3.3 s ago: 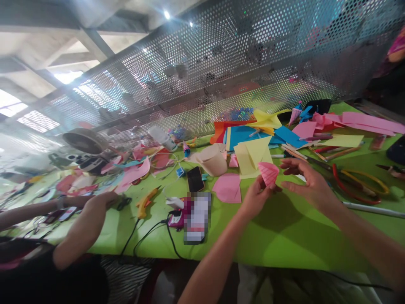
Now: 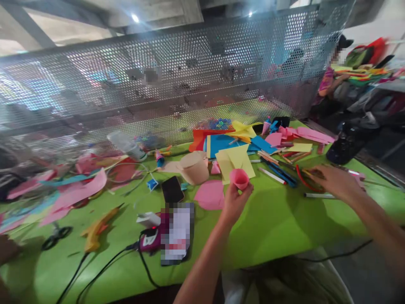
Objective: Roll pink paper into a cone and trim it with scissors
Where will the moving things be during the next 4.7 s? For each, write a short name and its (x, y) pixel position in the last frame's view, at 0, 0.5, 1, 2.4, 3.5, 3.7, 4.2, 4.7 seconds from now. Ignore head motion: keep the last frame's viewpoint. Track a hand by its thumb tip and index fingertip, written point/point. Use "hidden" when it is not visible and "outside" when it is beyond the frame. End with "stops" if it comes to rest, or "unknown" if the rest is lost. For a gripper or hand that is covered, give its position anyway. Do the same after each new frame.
pink paper cone: (239, 180) (243, 181) (243, 181) (249, 182) stops
large scissors with red and yellow handles: (306, 177) (303, 181) (299, 186) (276, 200) stops
left hand: (255, 185)/(248, 186) (256, 188)/(249, 183) (256, 186)/(249, 186) (259, 190)/(253, 185) stops

